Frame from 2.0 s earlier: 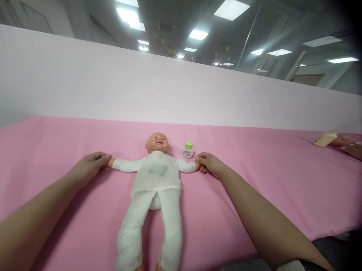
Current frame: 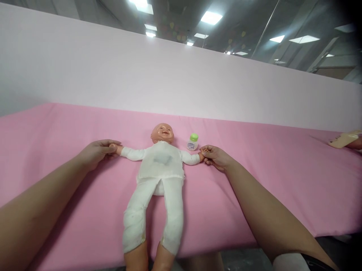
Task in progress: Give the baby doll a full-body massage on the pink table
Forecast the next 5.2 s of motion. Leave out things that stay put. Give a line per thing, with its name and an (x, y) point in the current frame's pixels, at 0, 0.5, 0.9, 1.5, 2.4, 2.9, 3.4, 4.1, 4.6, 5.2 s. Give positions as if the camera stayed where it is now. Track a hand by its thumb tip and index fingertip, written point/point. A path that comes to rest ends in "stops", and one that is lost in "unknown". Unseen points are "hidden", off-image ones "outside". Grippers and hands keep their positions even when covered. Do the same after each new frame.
left hand: (120, 148)/(120, 144) (118, 144)/(120, 145) (119, 148)/(120, 143) (117, 142)/(119, 144) (119, 143)/(119, 147) (121, 145)/(121, 143) (127, 145)/(125, 142) (141, 154)/(140, 149) (130, 146)/(127, 144) (148, 166)/(152, 159)
right hand: (201, 152)/(202, 151) (201, 147)/(202, 153) (204, 153)/(202, 150) (202, 147)/(204, 152) (200, 149)/(204, 153) (203, 144)/(201, 145) (200, 143)/(203, 142) (189, 154)/(191, 142) (197, 146)/(202, 140) (183, 167)/(173, 158)

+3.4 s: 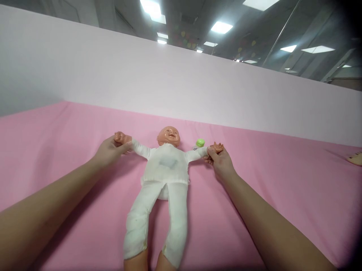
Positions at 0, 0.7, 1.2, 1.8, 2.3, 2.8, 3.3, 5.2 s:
left hand: (135, 145)/(132, 142) (147, 155)/(146, 151) (137, 147)/(134, 145) (153, 168)/(158, 161) (133, 145)/(130, 148) (152, 169)/(159, 162) unknown
right hand: (206, 148)/(210, 148) (196, 159)/(198, 147) (204, 152)/(209, 146) (188, 172)/(179, 162) (206, 152)/(209, 149) (186, 173)/(182, 165) (203, 152)/(208, 143) (198, 157)/(200, 148)

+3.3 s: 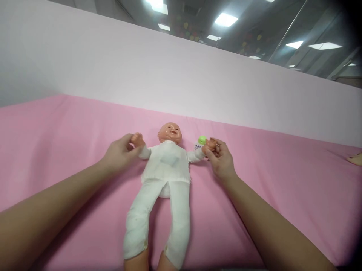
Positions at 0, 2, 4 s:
right hand: (205, 150)/(210, 141) (200, 155)/(202, 145) (209, 149)/(216, 143)

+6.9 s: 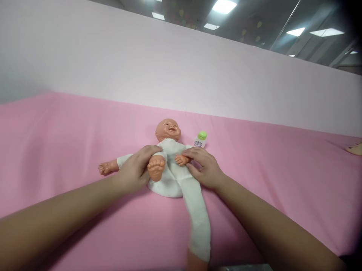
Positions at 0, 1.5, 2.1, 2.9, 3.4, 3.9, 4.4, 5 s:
left hand: (155, 166)/(162, 150) (160, 182)/(170, 163) (162, 214)/(180, 197) (161, 198)/(174, 179) (169, 222)/(184, 207) (158, 172)/(167, 157) (173, 244)/(186, 231) (160, 170)/(166, 154)
right hand: (189, 164)/(181, 155) (191, 164)/(184, 156) (209, 146)/(214, 141) (205, 146)/(212, 133) (209, 145)/(216, 137) (191, 166)/(180, 160) (210, 145)/(213, 142) (188, 162)/(184, 153)

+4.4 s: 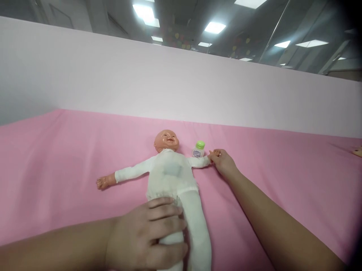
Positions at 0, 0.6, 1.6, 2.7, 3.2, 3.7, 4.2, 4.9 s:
baby doll in white clothes: (171, 175) (170, 175) (173, 175) (169, 176) (168, 176) (170, 175) (171, 175) (162, 171)
left hand: (172, 268)/(187, 251) (159, 183)/(165, 166) (161, 201)/(171, 185) (168, 236)/(183, 217) (165, 185)/(169, 167) (170, 270)/(189, 255) (163, 187)/(159, 182) (153, 167)/(142, 179)
right hand: (210, 154)/(214, 151) (188, 173)/(183, 164) (205, 155)/(211, 145) unknown

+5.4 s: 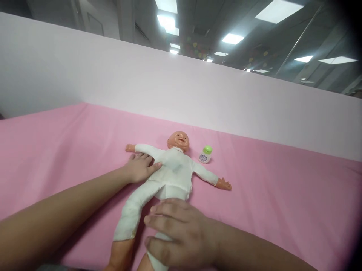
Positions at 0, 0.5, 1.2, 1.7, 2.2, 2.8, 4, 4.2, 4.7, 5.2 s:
left hand: (159, 163)/(155, 161) (154, 149)/(150, 142) (158, 151)/(158, 148) (157, 151)/(154, 142) (164, 164)/(169, 150) (148, 143)/(148, 146) (151, 143)/(152, 145) (152, 144)/(150, 144) (163, 160)/(168, 147) (157, 150)/(158, 149)
right hand: (157, 256)/(148, 244) (196, 173)/(192, 162) (184, 189)/(180, 178) (167, 259)/(169, 247) (188, 177)/(184, 168) (168, 256)/(170, 242) (170, 259)/(170, 241) (165, 264)/(165, 245) (180, 178)/(176, 167) (179, 194)/(177, 182)

